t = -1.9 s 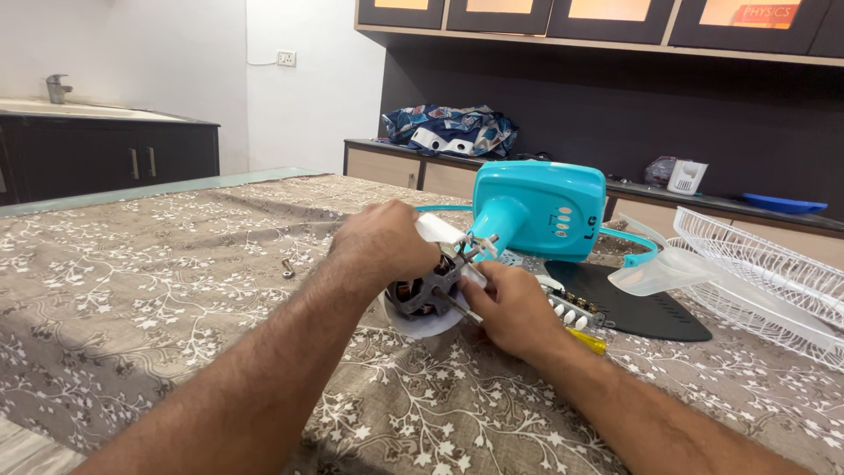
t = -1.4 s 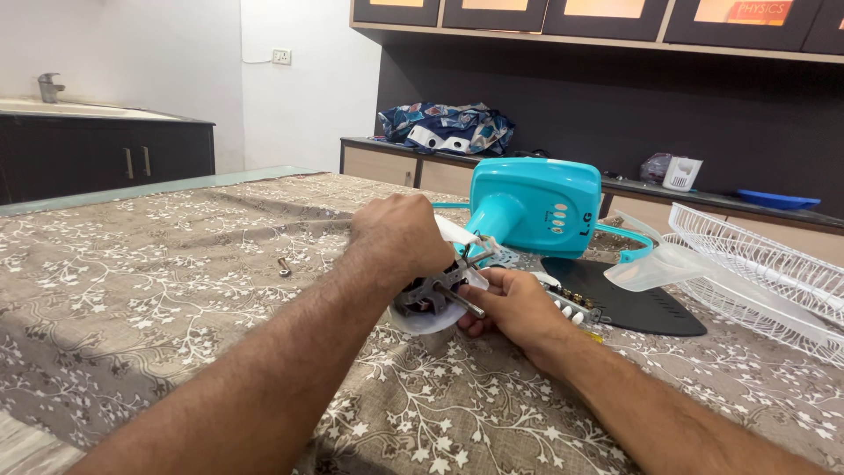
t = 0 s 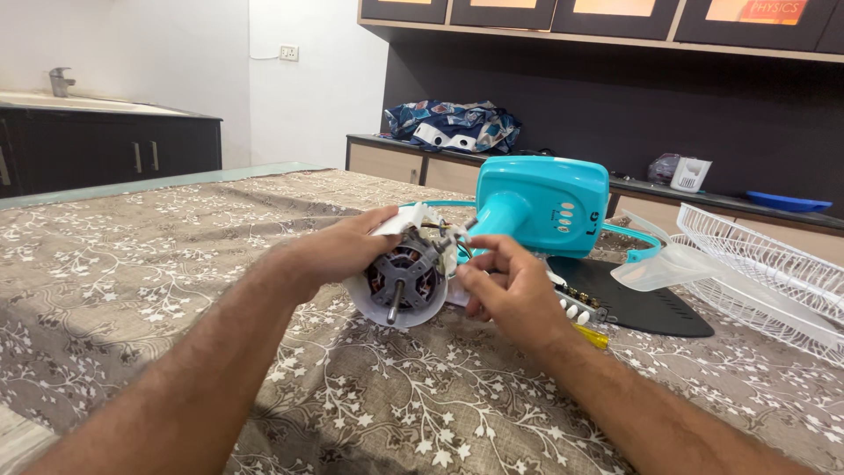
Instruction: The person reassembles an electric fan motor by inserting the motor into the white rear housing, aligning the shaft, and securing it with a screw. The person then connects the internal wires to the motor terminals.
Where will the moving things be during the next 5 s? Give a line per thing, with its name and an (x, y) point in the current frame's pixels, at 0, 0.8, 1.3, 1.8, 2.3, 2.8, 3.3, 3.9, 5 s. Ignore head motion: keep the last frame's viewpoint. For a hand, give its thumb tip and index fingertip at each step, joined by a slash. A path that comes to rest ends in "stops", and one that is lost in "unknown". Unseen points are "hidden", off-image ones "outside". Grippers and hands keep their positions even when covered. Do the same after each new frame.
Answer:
fan motor in white housing: (401, 272) (424, 276) stops
white plastic neck bracket with wires: (456, 277) (487, 284) (490, 286) (496, 296) (496, 296) (496, 296) (501, 302) (540, 287) (545, 248)
left hand: (397, 238)/(397, 208) (441, 274)/(425, 212) (434, 278)/(432, 213) (435, 274)/(437, 214) (438, 281)/(440, 218) (441, 281)/(466, 228) (438, 284)/(469, 231) stops
right hand: (462, 270)/(465, 246) (480, 298)/(473, 270) (489, 293)/(478, 268) (505, 261)/(497, 258) (512, 219)/(503, 231) (500, 266)/(497, 275) (533, 311)/(508, 285) (557, 271)/(541, 267) (555, 250)/(564, 256)

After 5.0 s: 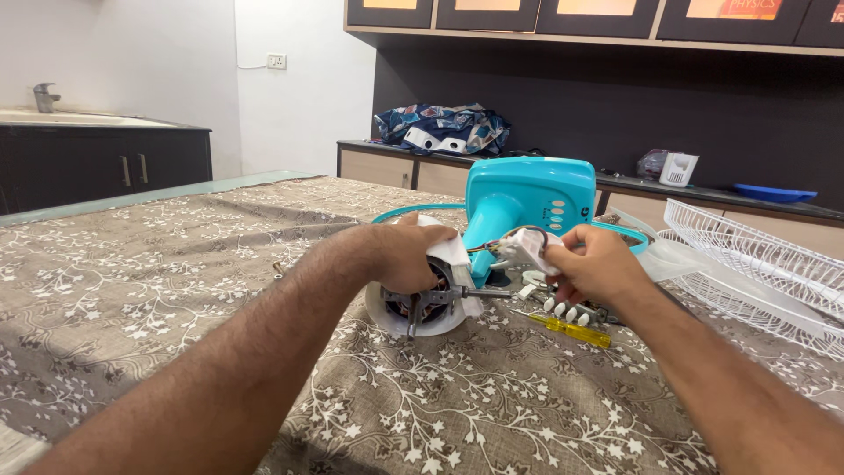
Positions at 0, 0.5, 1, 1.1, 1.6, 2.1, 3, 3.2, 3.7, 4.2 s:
white plastic neck bracket with wires: (531, 249) (505, 278) (481, 299) (481, 299) (481, 299) (481, 299) (481, 299) (481, 299) (458, 304) (496, 287)
switch assembly with white push buttons: (570, 310) (570, 310) (570, 310) (570, 310) (544, 291) hidden hidden hidden (560, 298) (560, 298)
left hand: (424, 285)/(454, 232) (418, 287)/(454, 230) (410, 281)/(440, 225) (408, 282)/(443, 227) (405, 280)/(449, 231) (412, 280)/(453, 233) (404, 280)/(437, 223) (406, 281)/(437, 224) (408, 279)/(447, 225) (408, 281)/(450, 234)
right hand: (545, 250)/(555, 256) (508, 287)/(529, 274) (554, 260)/(554, 258) (555, 268)/(547, 269) (506, 285)/(495, 258) (463, 283)/(476, 258) (511, 261)/(509, 249) (477, 282)/(480, 285) (445, 324)/(438, 310) (447, 324)/(448, 314)

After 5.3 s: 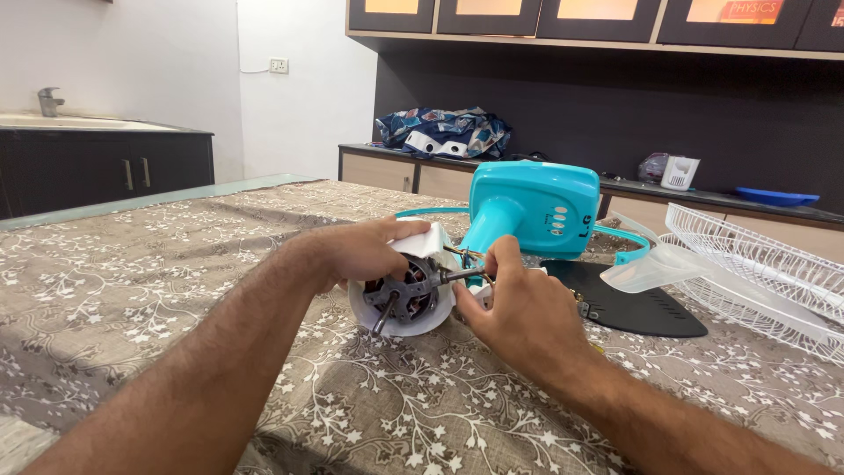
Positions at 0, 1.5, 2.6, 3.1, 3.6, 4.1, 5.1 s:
fan motor in white housing: (402, 286) (401, 287) (413, 290) (390, 277) (382, 279) (399, 280) (409, 284)
white plastic neck bracket with wires: (476, 296) (462, 296) (467, 292) (445, 281) (435, 277) (453, 283) (471, 281)
left hand: (401, 278)/(430, 227) (403, 280)/(436, 225) (425, 268)/(442, 226) (377, 270)/(405, 219) (364, 274)/(398, 219) (394, 274)/(423, 223) (407, 273)/(437, 227)
right hand: (457, 292)/(494, 274) (443, 302)/(469, 262) (464, 286)/(473, 261) (438, 283)/(465, 241) (425, 297)/(448, 243) (429, 318)/(474, 266) (456, 291)/(485, 257)

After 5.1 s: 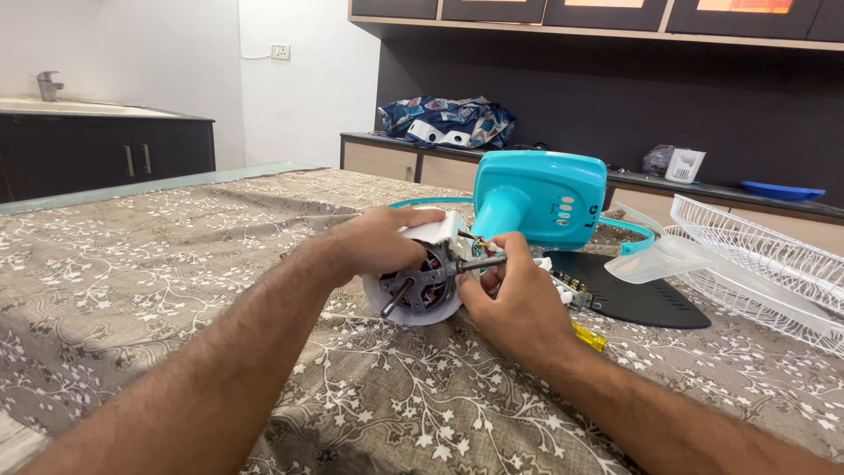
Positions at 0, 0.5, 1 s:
right hand: (463, 281)/(493, 247) (471, 282)/(487, 260) (476, 293)/(480, 278)

